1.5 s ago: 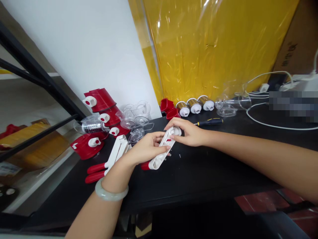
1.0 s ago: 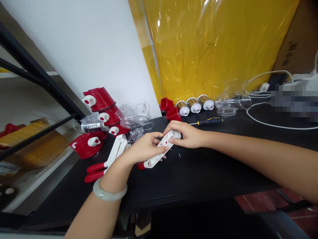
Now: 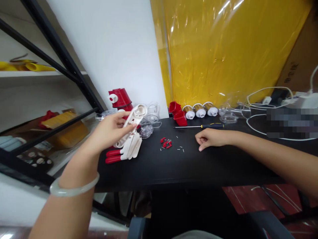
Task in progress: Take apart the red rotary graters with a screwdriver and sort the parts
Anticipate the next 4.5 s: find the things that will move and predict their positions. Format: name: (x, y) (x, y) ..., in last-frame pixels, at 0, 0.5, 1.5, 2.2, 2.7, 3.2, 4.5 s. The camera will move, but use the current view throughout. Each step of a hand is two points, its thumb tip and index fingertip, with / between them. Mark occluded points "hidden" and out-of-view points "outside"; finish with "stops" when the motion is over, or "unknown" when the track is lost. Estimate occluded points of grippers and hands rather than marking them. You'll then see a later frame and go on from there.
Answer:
white crank handle with red grip: (130, 125) (121, 136) (123, 138) (126, 140) (127, 141) (123, 140) (123, 140)
clear plastic grater housing: (234, 110) (234, 110) (234, 110) (234, 110) (234, 110) (234, 110) (174, 119)
clear round base plate: (229, 119) (229, 119) (229, 119) (229, 119) (229, 119) (229, 119) (183, 136)
left hand: (137, 126)/(133, 116) (123, 134)/(122, 129) (135, 132)/(126, 130) (136, 130)/(130, 134) (138, 146)/(136, 137) (146, 139)/(137, 128) (174, 131)/(174, 112)
right hand: (198, 151)/(203, 145) (173, 145)/(177, 144) (175, 149)/(180, 147) (175, 149)/(181, 147) (175, 149)/(180, 147) (175, 144)/(179, 143) (168, 110)/(174, 108)

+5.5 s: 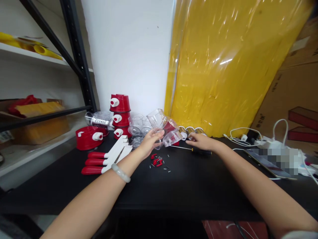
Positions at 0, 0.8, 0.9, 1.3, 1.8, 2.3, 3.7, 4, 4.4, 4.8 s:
clear plastic grater housing: (163, 128) (135, 119) (135, 118) (144, 119) (147, 121) (147, 120) (144, 120) stops
black and yellow screwdriver: (194, 150) (188, 135) (188, 139) (187, 139) (189, 139) (190, 140) (189, 136) (189, 136) (188, 137) (187, 137)
clear round base plate: (173, 139) (153, 119) (153, 120) (161, 123) (164, 125) (164, 124) (162, 123) stops
left hand: (163, 132)/(162, 130) (139, 121)/(136, 123) (139, 122)/(136, 124) (144, 123)/(140, 124) (147, 125)/(143, 125) (147, 126)/(142, 123) (147, 127)/(139, 122) (147, 127)/(139, 122) (145, 126)/(139, 122) (144, 127)/(139, 122)
right hand: (186, 143)/(187, 140) (193, 139)/(192, 137) (193, 143)/(191, 140) (193, 144)/(191, 141) (195, 143)/(194, 141) (205, 132)/(195, 138) (208, 133)/(202, 136) (205, 133)/(202, 136) (205, 133)/(201, 137) (205, 132)/(199, 138)

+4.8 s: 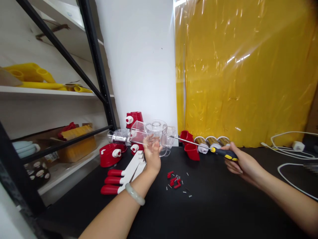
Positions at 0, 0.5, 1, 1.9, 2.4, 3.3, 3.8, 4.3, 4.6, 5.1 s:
right hand: (231, 142)/(224, 150) (230, 143)/(226, 148) (231, 144)/(227, 146) (231, 144)/(229, 144) (231, 147)/(228, 145) (233, 146)/(229, 143) (236, 143)/(231, 142) (236, 142)/(229, 145) (232, 146)/(229, 144) (232, 147)/(229, 142)

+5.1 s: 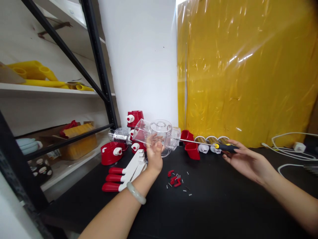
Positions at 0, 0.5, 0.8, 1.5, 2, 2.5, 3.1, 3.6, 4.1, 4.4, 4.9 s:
clear plastic grater housing: (157, 135) (159, 135) (161, 136) (166, 133) (181, 150) (186, 160) (182, 166) (167, 135) (162, 135) (162, 135) (158, 135)
black and yellow screwdriver: (213, 145) (215, 146) (221, 148) (219, 162) (227, 152) (226, 154) (229, 152) (234, 138) (226, 140) (220, 142) (211, 141)
clear round base plate: (177, 138) (179, 140) (180, 142) (185, 144) (185, 148) (192, 159) (190, 164) (175, 138) (176, 138) (182, 140) (177, 136)
left hand: (159, 141)/(155, 135) (161, 141)/(156, 136) (165, 143)/(157, 135) (169, 142)/(167, 136) (168, 147)/(179, 152) (174, 155)/(183, 156) (174, 156)/(179, 163) (160, 135)/(171, 137) (162, 140)/(169, 139) (166, 143)/(164, 139) (162, 138)/(161, 140)
right hand: (233, 147)/(230, 142) (234, 144)/(231, 143) (234, 142)/(237, 151) (234, 151)/(236, 157) (247, 145)/(250, 153) (245, 145)/(247, 152) (249, 144)/(252, 152) (256, 138)/(259, 143) unknown

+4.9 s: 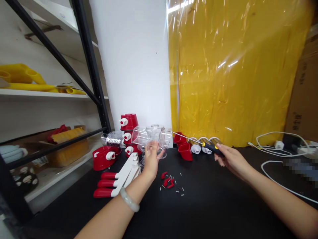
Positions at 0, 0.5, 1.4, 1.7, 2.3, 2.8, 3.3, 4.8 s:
right hand: (217, 144)/(216, 152) (218, 144)/(218, 149) (219, 144)/(222, 143) (221, 141)/(217, 150) (223, 143)/(222, 144) (226, 143)/(226, 140) (228, 140)/(224, 141) unknown

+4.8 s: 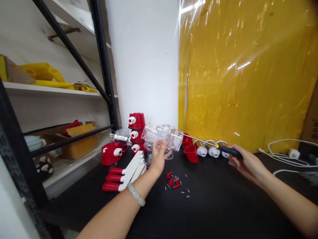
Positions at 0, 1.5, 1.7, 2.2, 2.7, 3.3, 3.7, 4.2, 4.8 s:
clear plastic grater housing: (161, 137) (162, 137) (163, 137) (162, 137) (162, 137) (168, 139) (167, 140) (169, 142) (171, 143)
black and yellow screwdriver: hidden (214, 145) (215, 146) (215, 146) (215, 146) (225, 147) (223, 154) (222, 161) (220, 160)
clear round base plate: (180, 141) (182, 142) (183, 142) (182, 141) (181, 142) (188, 148) (192, 160) (181, 194) (181, 194)
left hand: (164, 141)/(162, 143) (165, 142)/(163, 142) (165, 142)/(163, 142) (165, 142)/(162, 142) (165, 142)/(163, 143) (171, 144)/(168, 145) (170, 143)/(167, 145) (172, 143)/(170, 146) (174, 145)/(171, 147)

